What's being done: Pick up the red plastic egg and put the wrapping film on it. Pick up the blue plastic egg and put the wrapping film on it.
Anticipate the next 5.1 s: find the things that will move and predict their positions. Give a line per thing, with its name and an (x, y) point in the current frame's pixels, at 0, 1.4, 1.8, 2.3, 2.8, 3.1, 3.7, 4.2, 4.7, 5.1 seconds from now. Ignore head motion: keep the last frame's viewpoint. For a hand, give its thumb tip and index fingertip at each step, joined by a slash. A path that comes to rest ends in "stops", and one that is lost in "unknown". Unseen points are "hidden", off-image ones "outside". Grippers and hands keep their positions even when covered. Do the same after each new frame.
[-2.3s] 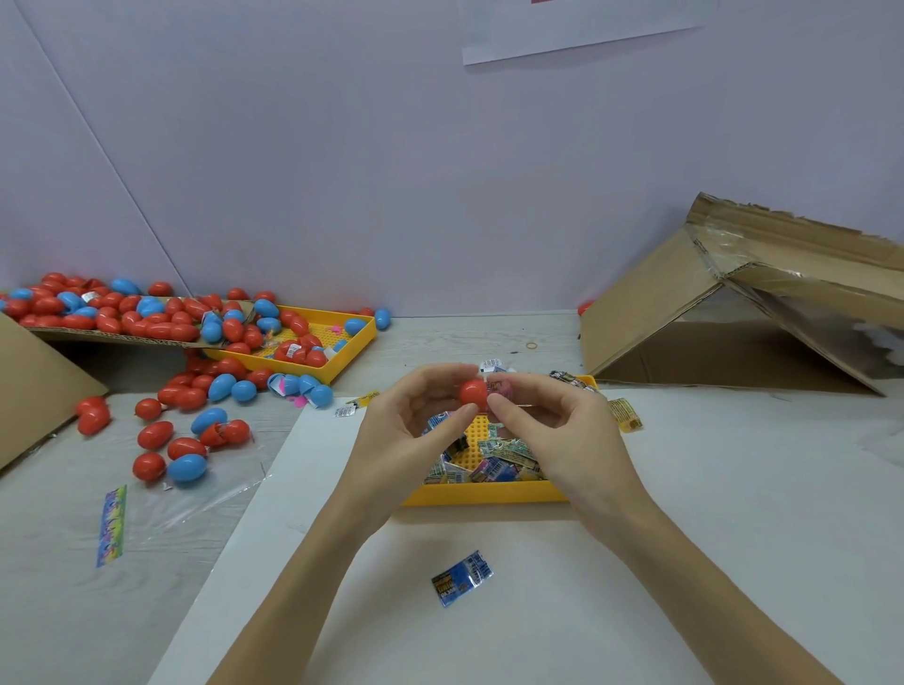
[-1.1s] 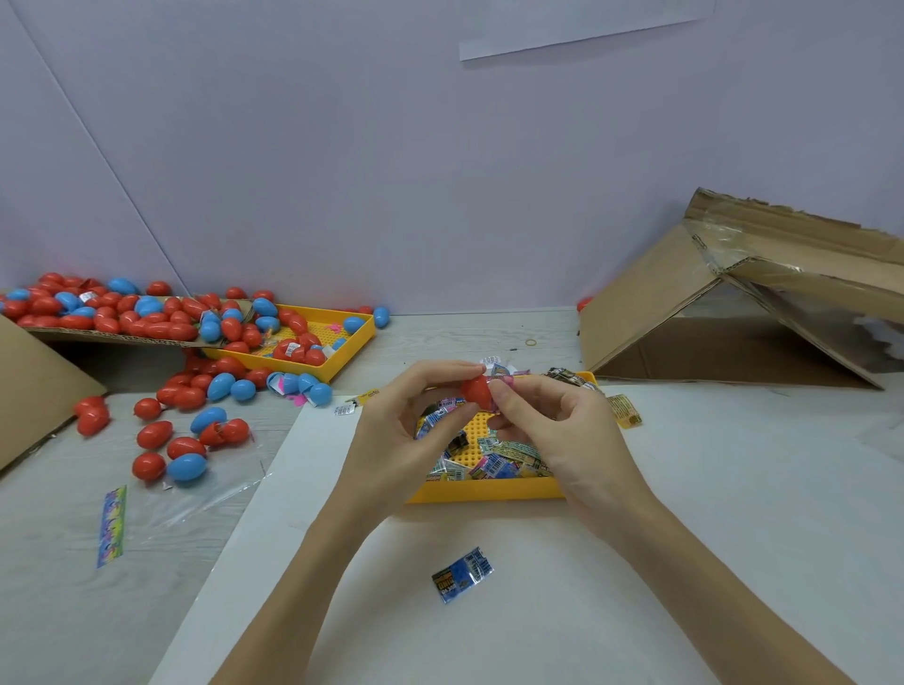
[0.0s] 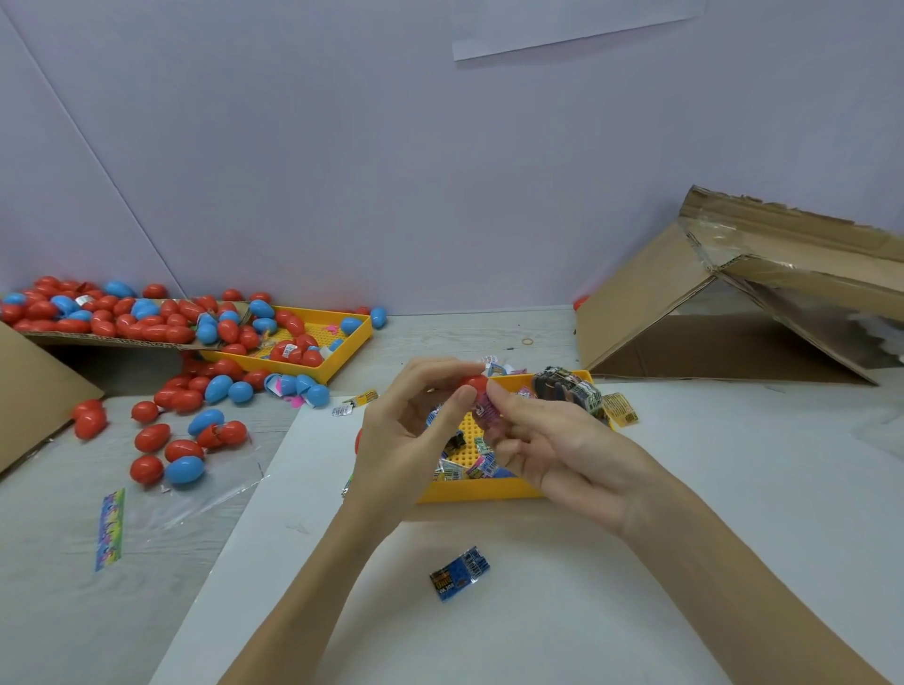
red plastic egg: (479, 393) (473, 386) (474, 395) (485, 402) (468, 411) (495, 394) hidden hidden hidden hidden
pink wrapping film: (486, 408) (483, 410) (477, 406) (484, 397) (477, 413) (505, 394) hidden hidden hidden hidden
left hand: (469, 389)/(477, 363) (470, 389)/(480, 343) (459, 381)/(482, 358) (476, 400)/(488, 371) (486, 428)/(476, 388) (492, 416)/(470, 363) (393, 371)/(402, 376) (327, 320)/(320, 334) (338, 327)/(317, 333) (333, 320)/(322, 315)
right hand: (483, 390)/(467, 406) (485, 381)/(460, 396) (481, 382)/(456, 399) (487, 378)/(457, 400) (485, 401)/(460, 410) (506, 375)/(478, 388) (541, 355)/(514, 378) (510, 383)/(501, 417) (512, 384)/(501, 409) (487, 405)/(526, 455)

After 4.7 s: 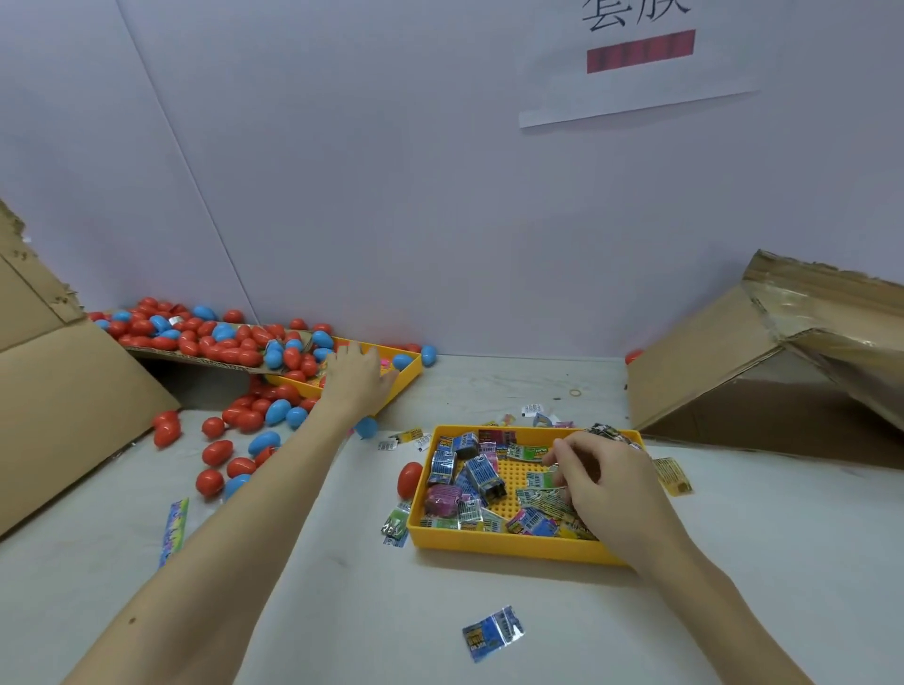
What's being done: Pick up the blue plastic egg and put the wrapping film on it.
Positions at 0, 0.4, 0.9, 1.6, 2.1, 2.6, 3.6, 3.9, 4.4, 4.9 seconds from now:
red plastic egg: hidden hidden (465, 436) (478, 473) (490, 479) (480, 471) (516, 451) (500, 438) (512, 440) (519, 444)
pink wrapping film: hidden hidden hidden (555, 475) (542, 468) (518, 474) (552, 441) (543, 445) (541, 439) (537, 421)
left hand: (390, 364)/(371, 368) (387, 357)/(377, 351) (486, 427)/(480, 417) (524, 480)/(520, 462) (532, 468)/(525, 459) (513, 464)/(510, 460) (533, 466)/(526, 424) (510, 452)/(510, 414) (516, 448)/(502, 407) (521, 452)/(514, 418)
right hand: (557, 439)/(544, 464) (531, 458)/(567, 516) (545, 470)/(544, 433) (558, 454)/(543, 447) (554, 429)/(533, 452) (525, 467)/(519, 458) (555, 445)/(558, 437) (554, 432)/(550, 439) (533, 454)/(540, 435) (556, 431)/(552, 428)

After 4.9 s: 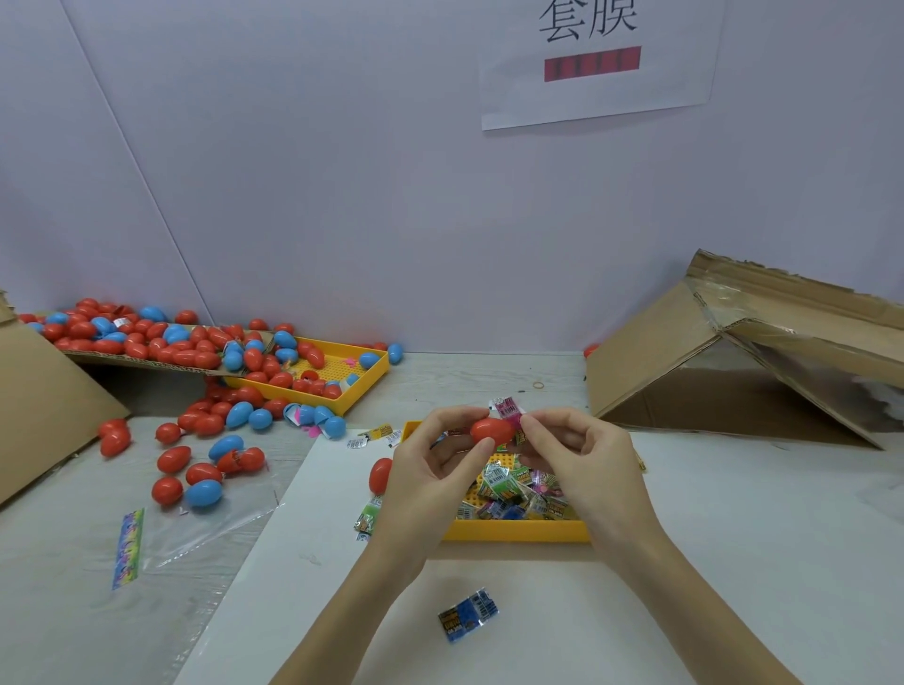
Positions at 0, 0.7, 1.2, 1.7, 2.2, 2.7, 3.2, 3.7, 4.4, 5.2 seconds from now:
red plastic egg: (492, 431) (483, 429) (487, 432) (484, 430) (491, 426) (495, 433) (512, 429) outside hidden hidden
pink wrapping film: (507, 410) (507, 422) (507, 419) (503, 417) (508, 425) (507, 437) (517, 435) outside hidden hidden
blue plastic egg: (395, 353) (395, 353) (395, 353) (395, 353) (395, 353) (395, 353) (395, 353) (395, 353) (400, 343) (455, 432)
left hand: (493, 440)/(485, 408) (488, 437)/(480, 406) (490, 437)/(480, 405) (487, 436)/(482, 408) (495, 442)/(485, 403) (487, 443)/(486, 399) (474, 433)/(473, 387) (439, 419)/(460, 423) (411, 352)/(396, 353) (471, 445)/(473, 418)
right hand: (525, 419)/(521, 416) (518, 427)/(514, 419) (514, 428)/(509, 414) (513, 426)/(510, 413) (511, 425)/(497, 422) (504, 429)/(485, 446) (517, 421)/(486, 446) (670, 340)/(606, 346) (531, 406)/(513, 444) (498, 482)/(505, 476)

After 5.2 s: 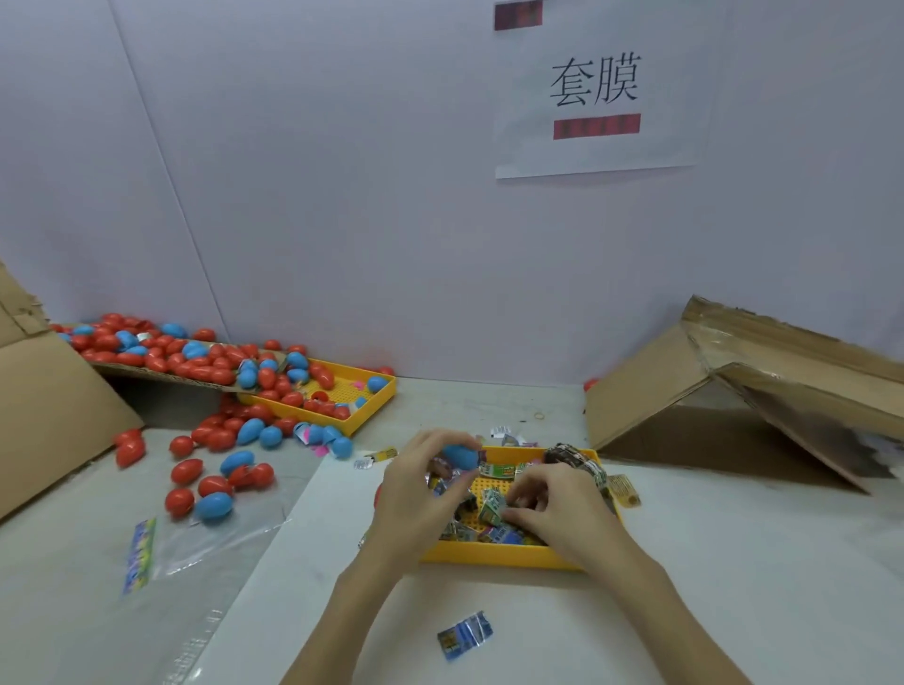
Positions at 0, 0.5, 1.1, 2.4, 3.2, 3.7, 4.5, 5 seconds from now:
blue plastic egg: (460, 456) (470, 465) (457, 469) (461, 467) (479, 459) (483, 454) (484, 450) (492, 457)
green wrapping film: hidden hidden (509, 483) (512, 456) (507, 457) (501, 445) (503, 451) (507, 463)
left hand: (475, 470)/(477, 444) (485, 474)/(472, 434) (466, 477)/(479, 464) (481, 468)/(472, 445) (488, 470)/(473, 442) (485, 462)/(467, 427) (491, 470)/(480, 417) (491, 472)/(485, 427)
right hand: (499, 508)/(505, 502) (519, 495)/(513, 489) (515, 474)/(517, 475) (520, 453)/(514, 459) (516, 454)/(507, 449) (508, 460)/(507, 439) (503, 457)/(500, 443) (503, 450)/(482, 458)

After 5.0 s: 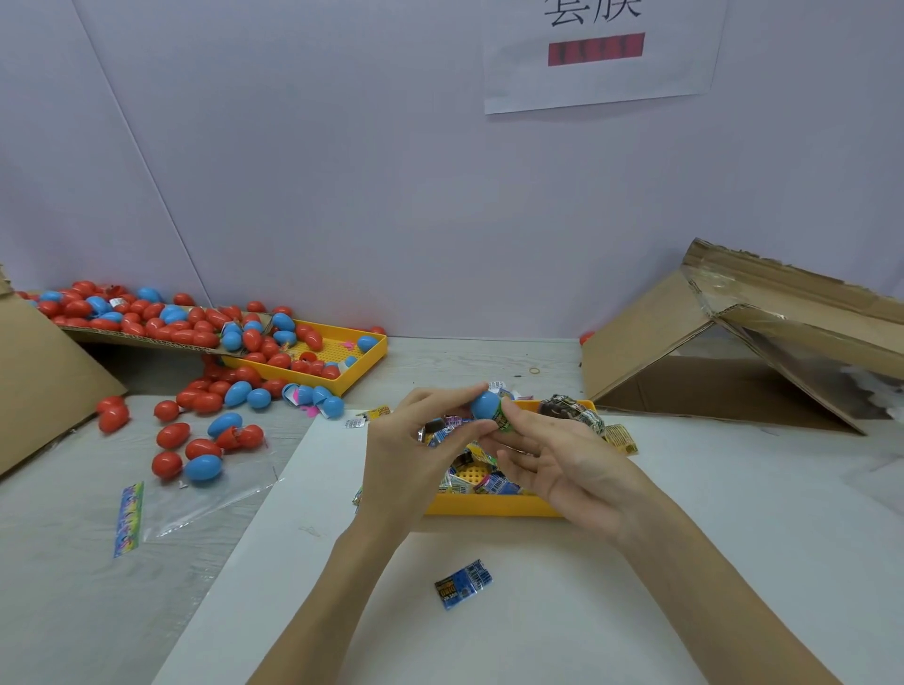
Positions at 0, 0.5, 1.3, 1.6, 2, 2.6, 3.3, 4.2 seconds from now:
blue plastic egg: (367, 342) (367, 342) (367, 342) (367, 342) (367, 342) (364, 344) (418, 407) (430, 427)
left hand: (485, 421)/(479, 376) (474, 412)/(474, 376) (357, 402)/(358, 391) (350, 368)/(344, 352) (369, 336)/(363, 330) (377, 346)/(369, 334) (438, 411)/(444, 399) (477, 453)/(463, 409)
right hand: (498, 399)/(476, 408) (500, 397)/(473, 420) (530, 382)/(500, 409) (526, 385)/(500, 415) (522, 385)/(496, 417) (522, 386)/(498, 417) (503, 412)/(500, 421) (511, 385)/(515, 416)

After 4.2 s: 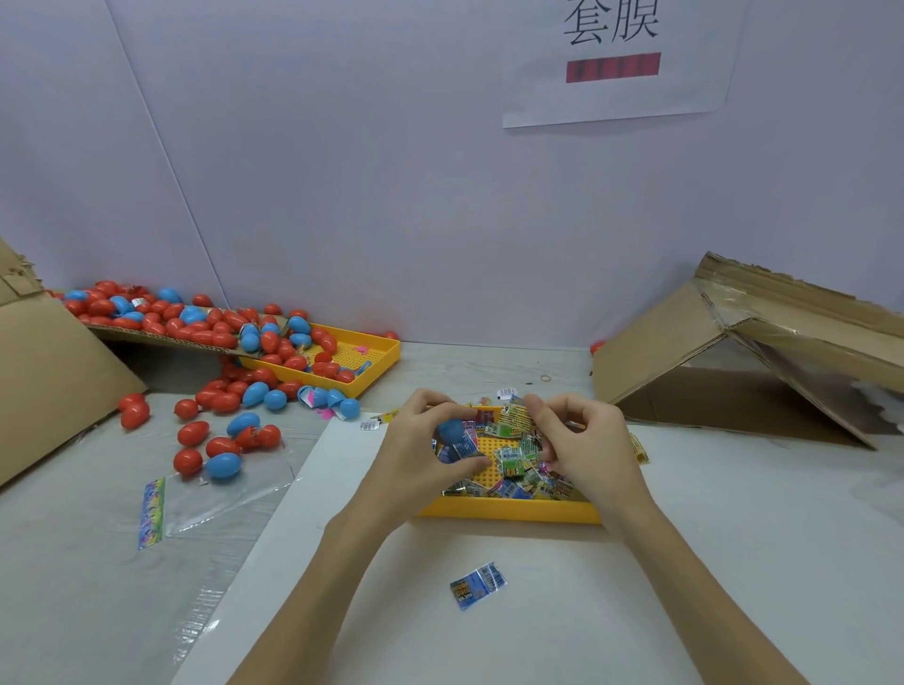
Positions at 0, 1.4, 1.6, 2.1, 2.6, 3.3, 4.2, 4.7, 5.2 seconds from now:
blue plastic egg: (451, 431) (497, 423) (496, 421) (489, 414) (487, 414) (485, 414) (489, 413) stops
left hand: (492, 457)/(478, 414) (501, 432)/(501, 393) (498, 432)/(493, 404) (493, 420)/(488, 399) (491, 418)/(486, 400) (491, 419)/(484, 398) (491, 421)/(490, 391) (488, 416)/(489, 380) (496, 425)/(489, 371)
right hand: (528, 392)/(530, 422) (530, 398)/(527, 408) (528, 398)/(525, 409) (532, 392)/(525, 407) (520, 401)/(515, 418) (526, 398)/(510, 415) (517, 406)/(510, 401) (511, 408)/(502, 404) (507, 406)/(488, 419)

